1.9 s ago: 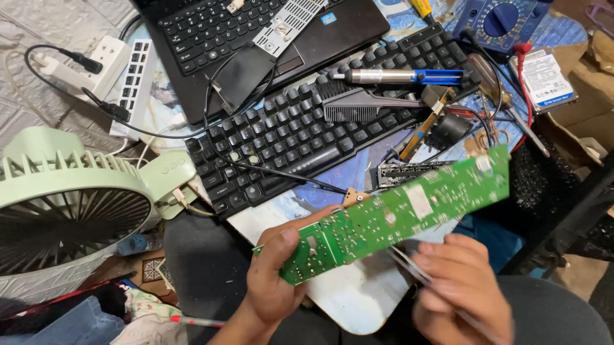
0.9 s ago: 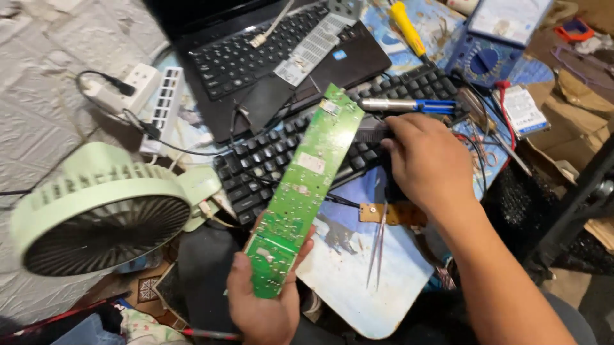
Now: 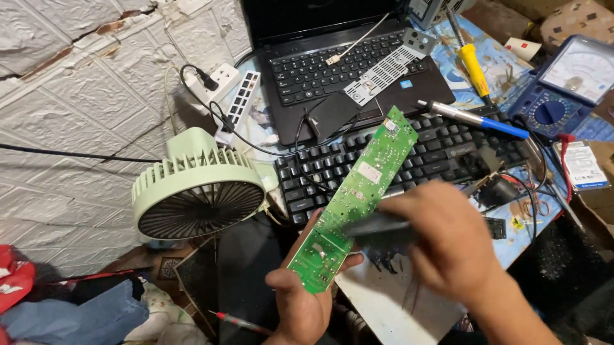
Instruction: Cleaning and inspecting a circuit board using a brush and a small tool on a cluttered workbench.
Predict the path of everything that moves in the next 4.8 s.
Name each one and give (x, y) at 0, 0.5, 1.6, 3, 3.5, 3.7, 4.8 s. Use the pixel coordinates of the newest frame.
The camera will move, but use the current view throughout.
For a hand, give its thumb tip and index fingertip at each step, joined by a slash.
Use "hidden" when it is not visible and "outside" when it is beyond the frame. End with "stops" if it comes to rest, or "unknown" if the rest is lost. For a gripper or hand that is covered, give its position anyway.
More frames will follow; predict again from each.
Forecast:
long green circuit board: (357, 199) (366, 196) (399, 211) (416, 242) (414, 260) (406, 259) (419, 277)
black comb brush: (379, 230) (337, 271) (340, 280) (425, 249) (551, 235) (566, 207) (611, 224)
left hand: (273, 278)/(319, 214) (279, 252)/(330, 208) (293, 244)/(365, 216) (325, 270)/(370, 242) (322, 262)/(364, 248) (313, 258)/(359, 248) (295, 258)/(344, 260)
right hand: (408, 233)/(383, 206) (347, 280)/(350, 273) (381, 303)/(363, 265) (453, 289)/(435, 258) (589, 252)/(538, 225) (590, 248)/(579, 214) (579, 275)/(566, 242)

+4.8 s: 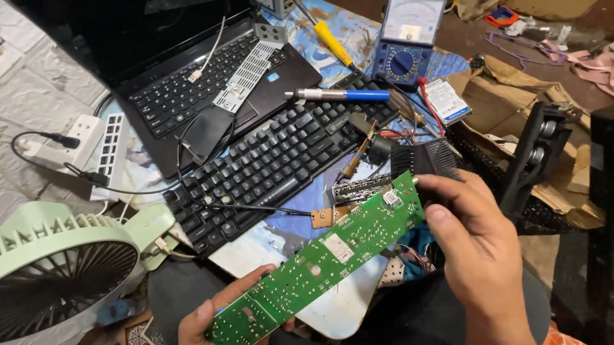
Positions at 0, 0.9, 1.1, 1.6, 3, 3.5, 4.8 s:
long green circuit board: (321, 261) (331, 269) (332, 268) (349, 271) (324, 264) (271, 271) (378, 272)
black comb brush: (424, 160) (429, 164) (429, 164) (427, 162) (413, 213) (470, 164) (254, 135)
left hand: (205, 290)/(269, 268) (214, 318)/(263, 279) (256, 325)/(273, 284) (277, 316)/(286, 308) (227, 310)/(280, 273) outside/(227, 287) (298, 342)/(300, 290)
right hand: (435, 208)/(422, 182) (423, 214)/(432, 194) (418, 215)/(426, 191) (418, 218)/(427, 187) (465, 230)/(429, 215) (491, 178)/(488, 153) (445, 255)/(448, 277)

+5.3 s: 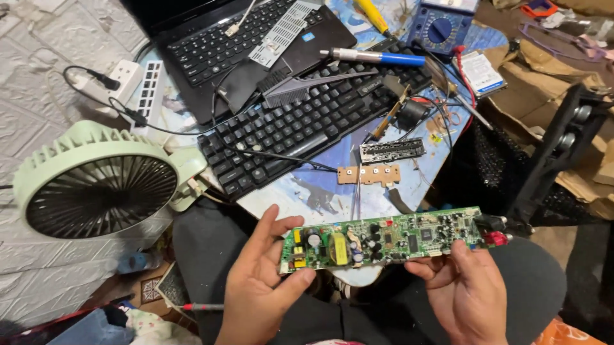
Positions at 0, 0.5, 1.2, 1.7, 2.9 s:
long green circuit board: (389, 241) (392, 248) (396, 256) (345, 268) (321, 242)
left hand: (305, 266)/(274, 208) (308, 282)/(285, 221) (286, 266)/(294, 230) (251, 281)/(249, 241) (410, 336)/(390, 341)
right hand: (464, 243)/(466, 270) (469, 252)/(467, 272) (470, 265)/(467, 286) (411, 276)/(387, 291) (613, 333)/(604, 328)

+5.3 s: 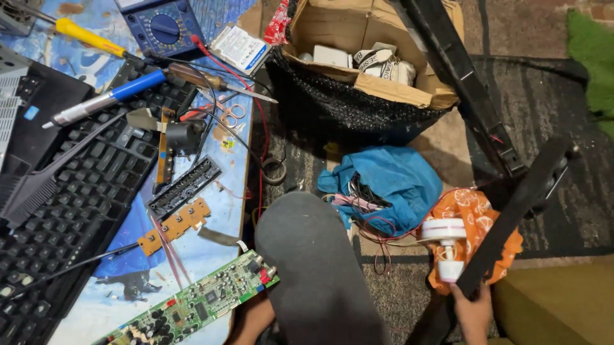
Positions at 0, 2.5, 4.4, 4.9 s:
long black speaker panel: (513, 218) (527, 230) stops
right hand: (452, 283)/(471, 272) (393, 211)/(392, 203) (420, 182)/(437, 170) (374, 183)/(388, 170)

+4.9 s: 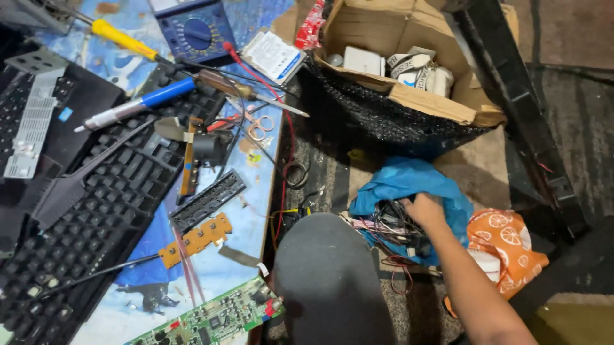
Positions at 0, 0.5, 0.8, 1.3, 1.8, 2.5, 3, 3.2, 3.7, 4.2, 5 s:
blue bag of cables: (408, 209) (411, 213) (415, 214) (417, 212) (417, 215) (414, 219) (408, 218) (408, 218) (404, 220) (406, 217) (414, 220)
right hand: (400, 198)/(416, 186) (426, 229)/(419, 213) (427, 250)/(417, 242) (414, 201)/(421, 184) (404, 217)/(404, 193) (422, 263)/(430, 263) (388, 213)/(382, 194) (393, 220)/(390, 212) (384, 199)/(389, 195) (380, 215)/(380, 210) (441, 226)/(443, 211)

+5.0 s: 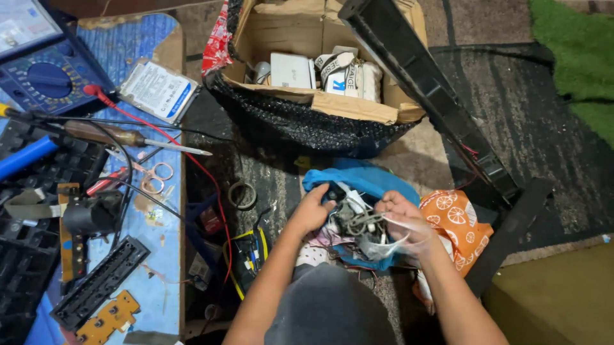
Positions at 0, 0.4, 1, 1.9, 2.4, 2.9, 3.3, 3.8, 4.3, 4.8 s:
bundled grey power cord: (363, 222) (361, 202) (323, 187) (325, 185) (292, 181) (340, 214) (386, 249) outside outside outside
thin white cable: (398, 235) (406, 210) (368, 210) (359, 206) (362, 219) (331, 213) stops
left hand: (334, 200)/(327, 182) (351, 210)/(344, 185) (321, 196)/(317, 176) (323, 193)/(316, 178) (284, 173)/(280, 171) (338, 226)/(336, 206) outside/(325, 331) outside outside outside
right hand: (385, 216)/(385, 200) (391, 201)/(386, 199) (379, 226)/(375, 223) (364, 222)/(370, 185) (396, 216)/(389, 212) (395, 228)/(379, 194) (420, 223)/(421, 182) outside outside outside

